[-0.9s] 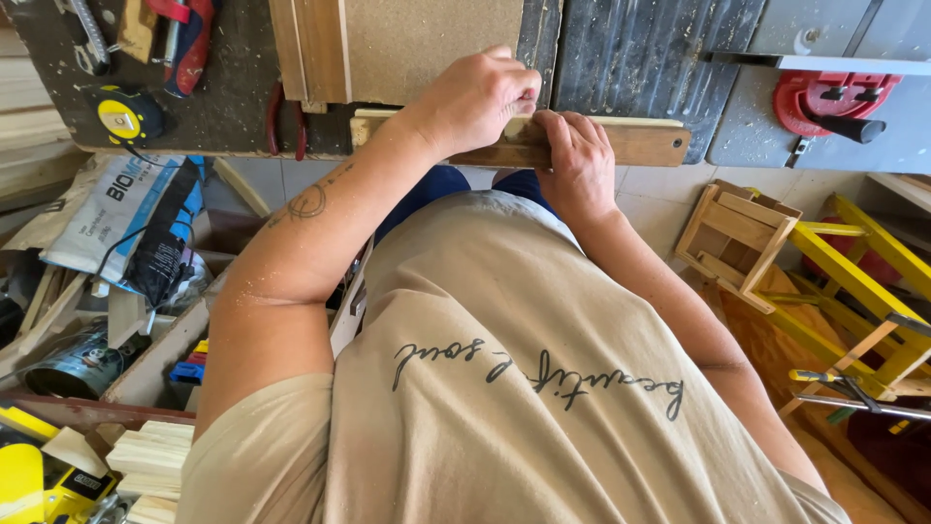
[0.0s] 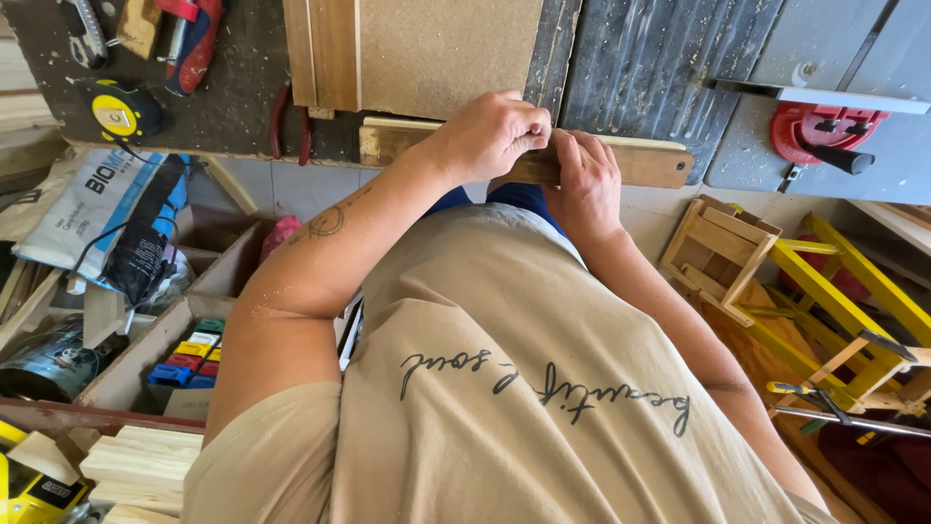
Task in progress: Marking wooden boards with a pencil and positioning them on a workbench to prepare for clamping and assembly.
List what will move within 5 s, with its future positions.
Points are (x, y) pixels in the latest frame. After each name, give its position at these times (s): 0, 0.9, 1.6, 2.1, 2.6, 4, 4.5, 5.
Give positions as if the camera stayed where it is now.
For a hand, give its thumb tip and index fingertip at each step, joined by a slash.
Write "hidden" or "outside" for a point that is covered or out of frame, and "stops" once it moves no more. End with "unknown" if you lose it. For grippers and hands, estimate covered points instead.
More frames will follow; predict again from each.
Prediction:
pale wooden board: (524, 132) (524, 132) (524, 132) (524, 132) (524, 151) (399, 305) (246, 447) (216, 483)
brown notched wooden template: (527, 163) (525, 163) (527, 164) (599, 79) (559, 72) (559, 72) (559, 72) hidden
red pencil: hidden hidden hidden (485, 160) (498, 149) (349, 353) (298, 493) (290, 521)
left hand: (548, 139)/(534, 147) (536, 141)/(526, 151) (543, 137)/(525, 140) (487, 159)/(493, 160) (490, 153)/(495, 155) (408, 357)/(372, 354) (341, 481)/(309, 485) (313, 501)/(295, 512)
right hand: (557, 170)/(551, 139) (553, 175)/(548, 138) (555, 171)/(549, 138) (610, 103)/(634, 65) (546, 179)/(576, 123) (429, 294)/(394, 296) (281, 473)/(279, 456) (228, 515)/(234, 495)

